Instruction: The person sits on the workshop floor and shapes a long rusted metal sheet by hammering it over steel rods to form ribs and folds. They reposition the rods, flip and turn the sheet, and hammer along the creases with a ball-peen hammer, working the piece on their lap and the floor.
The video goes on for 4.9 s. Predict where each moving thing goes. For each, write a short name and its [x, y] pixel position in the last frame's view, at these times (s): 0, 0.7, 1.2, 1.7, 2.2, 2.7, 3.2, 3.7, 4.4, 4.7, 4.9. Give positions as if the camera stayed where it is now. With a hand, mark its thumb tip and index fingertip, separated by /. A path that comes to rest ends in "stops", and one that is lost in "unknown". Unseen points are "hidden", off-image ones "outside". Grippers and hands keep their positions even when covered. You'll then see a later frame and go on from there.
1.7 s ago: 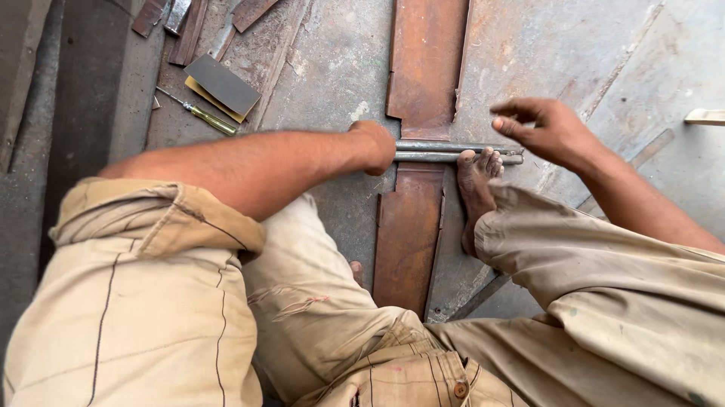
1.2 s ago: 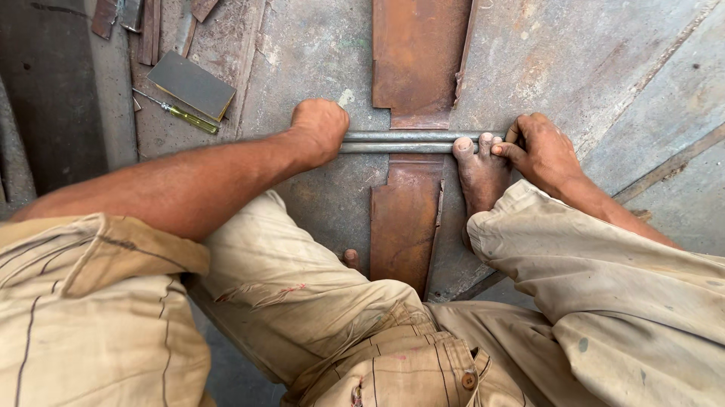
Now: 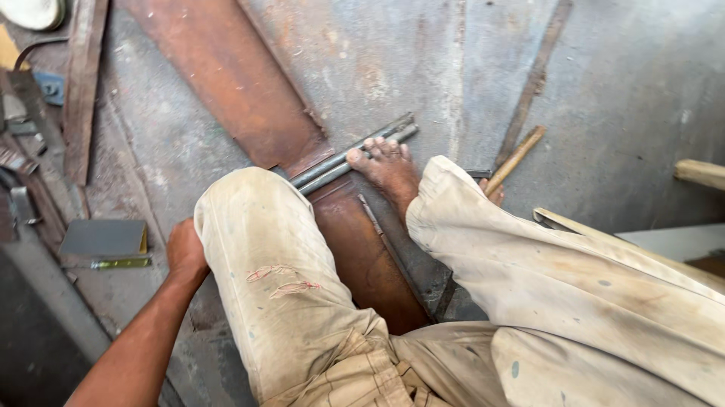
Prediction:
long rusted metal sheet: [312, 158] [312, 158] [309, 149] [358, 196] [394, 256] [400, 254] [406, 254] [404, 264] stops
pair of steel rods: [323, 172] [341, 164] stops
ball-peen hammer with wooden handle: [504, 170] [515, 165] [514, 131] [415, 15] [384, 123] [355, 70] [363, 120] [401, 129] [367, 107] [344, 119] [369, 142]
left hand: [220, 219]/[212, 223] [223, 195]/[217, 197] [256, 104]/[248, 84] [297, 186]/[304, 173] [337, 264]/[339, 240] [339, 272]/[346, 247] [342, 274]/[351, 251] stops
right hand: [363, 158]/[370, 149] [363, 162]/[361, 145] [499, 140]/[505, 130] [447, 49]/[461, 31] [403, 130]/[384, 103] [384, 109]/[375, 83] [390, 134]/[376, 115] [437, 134]/[422, 111] [401, 138]/[389, 115] [377, 151]/[366, 127] [390, 154]/[375, 133]

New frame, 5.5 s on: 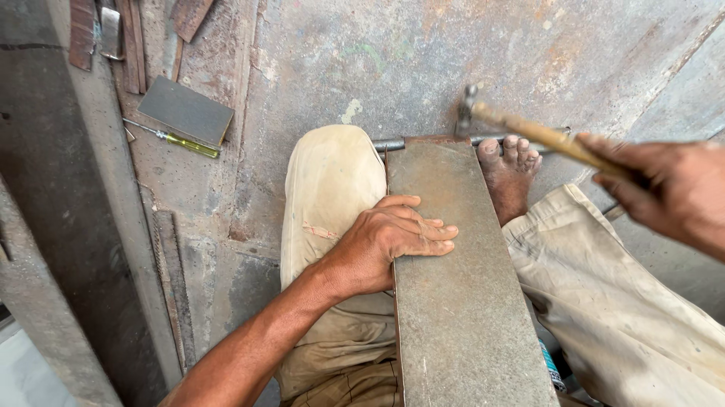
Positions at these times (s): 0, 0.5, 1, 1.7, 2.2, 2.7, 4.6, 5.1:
long rusted metal sheet: [455, 275] [464, 274] [467, 276] [460, 280] [465, 278] [465, 279] hidden [157, 125]
pair of steel rods: [476, 141] [476, 141] [476, 141] [476, 141] [476, 141] [476, 141] outside outside
ball-peen hammer with wooden handle: [544, 136] [499, 123] [497, 108] [537, 154] [513, 125] [489, 128] [621, 73] [621, 73]
right hand: [600, 183]/[592, 148] [559, 171]/[549, 136] [554, 175]/[545, 140] [600, 190]/[588, 163] [560, 186]/[549, 136] [539, 190]/[526, 143] outside [646, 8]/outside

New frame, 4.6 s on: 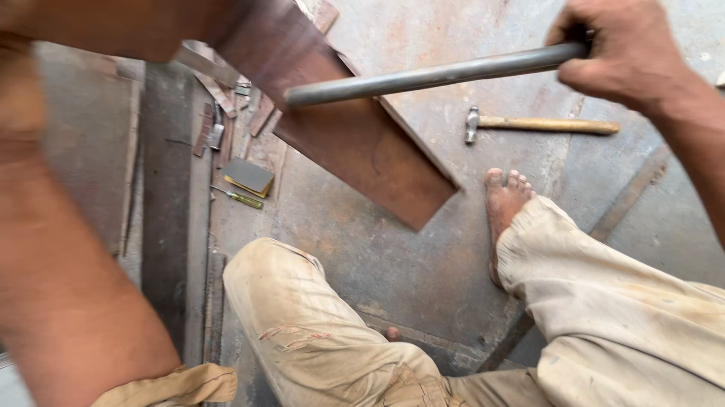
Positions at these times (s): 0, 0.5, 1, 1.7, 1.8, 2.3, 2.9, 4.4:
long rusted metal sheet: hidden [226, 150] [371, 208] [379, 233] [377, 232] [375, 233] [378, 237] [375, 242]
pair of steel rods: [442, 76] [477, 35] [425, 133] [392, 163] [396, 158] [515, 96] [539, 99] [401, 170]
right hand: [574, 67]/[572, 54] [536, 91]/[553, 80] [475, 181]/[493, 160] [452, 183]/[459, 159] [456, 179]/[465, 156] [565, 158]/[594, 146] [573, 180]/[596, 174] [470, 181]/[477, 160]

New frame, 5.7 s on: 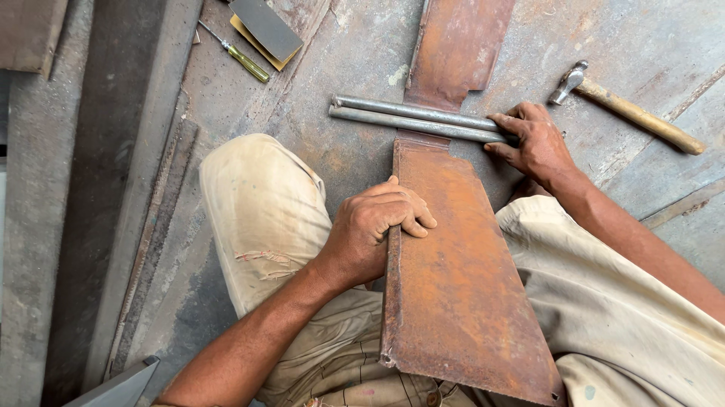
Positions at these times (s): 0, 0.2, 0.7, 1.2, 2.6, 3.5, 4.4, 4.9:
long rusted metal sheet: [439, 187] [442, 195] [446, 190] [457, 164] [510, 214] [487, 210] [481, 240] [482, 245]
pair of steel rods: [425, 120] [427, 124] [430, 127] [442, 143] [477, 142] stops
ball-peen hammer with wooden handle: [629, 111] [629, 111] [629, 111] [629, 111] [601, 138] [534, 78] [485, 106] [527, 113]
left hand: [428, 234]/[411, 231] [429, 240]/[415, 236] [430, 242]/[416, 236] [395, 116]/[431, 103] [460, 179]/[479, 151] [442, 235]/[493, 215] [427, 242]/[476, 228] [435, 245]/[477, 229]
right hand: [488, 150]/[488, 116] [493, 152]/[499, 117] [495, 158]/[512, 130] [515, 150]/[531, 127] [603, 160]/[625, 151] [569, 125]/[573, 100] [510, 144]/[507, 116] [558, 163]/[559, 140]

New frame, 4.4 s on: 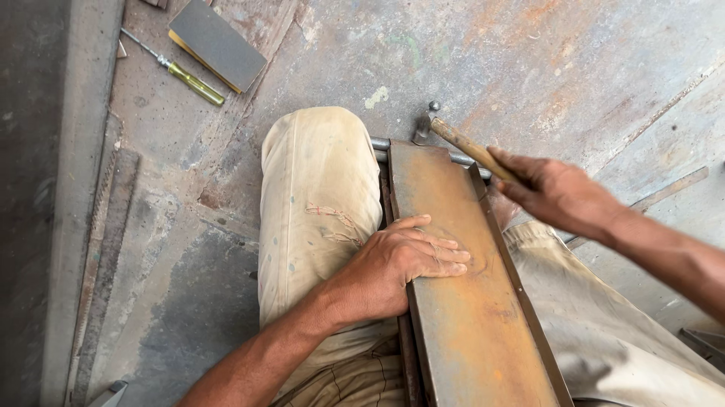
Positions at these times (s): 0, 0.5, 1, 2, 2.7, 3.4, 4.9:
long rusted metal sheet: [467, 283] [468, 289] [472, 291] [471, 195] [441, 47] hidden [544, 93]
pair of steel rods: [455, 158] [455, 158] [455, 158] [451, 143] [528, 79] [679, 114] [679, 114]
ball-peen hammer with wooden handle: [476, 153] [510, 145] [482, 124] [608, 105] stops
left hand: [412, 281]/[463, 271] [420, 285]/[463, 273] [420, 283]/[462, 270] [419, 171]/[442, 157] [413, 31]/outside unknown
right hand: [492, 174]/[488, 139] [534, 186]/[533, 157] [498, 180]/[495, 150] [518, 162]/[523, 127] [572, 81]/[586, 64] [594, 126]/[694, 78] outside

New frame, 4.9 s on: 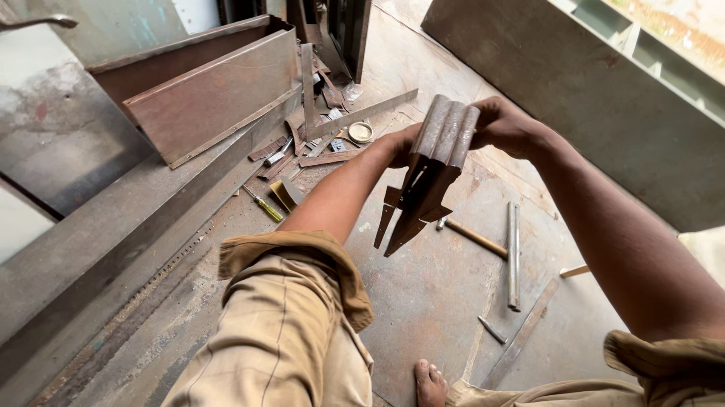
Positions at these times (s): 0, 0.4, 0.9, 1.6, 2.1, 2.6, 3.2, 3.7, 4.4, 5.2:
long rusted metal sheet: [431, 170] [431, 176] [432, 181] [383, 279] [386, 291] [380, 282] [379, 275] [382, 281] [382, 275] [370, 260]
left hand: [455, 116]/[465, 131] [432, 110]/[439, 144] [443, 127]/[432, 157] [416, 305]/[423, 295] [369, 305]/[393, 293] [363, 283]/[382, 269] [342, 273]/[362, 259] [345, 272]/[358, 262] [345, 274]/[353, 260] [326, 241]/[335, 236]
right hand: [460, 141]/[453, 132] [462, 142]/[452, 131] [468, 119]/[466, 126] [417, 278]/[405, 259] [408, 295]/[384, 275] [411, 286]/[404, 278] [404, 279]/[410, 280] [403, 276]/[405, 276] [405, 266]/[412, 270] [400, 247]/[407, 252]

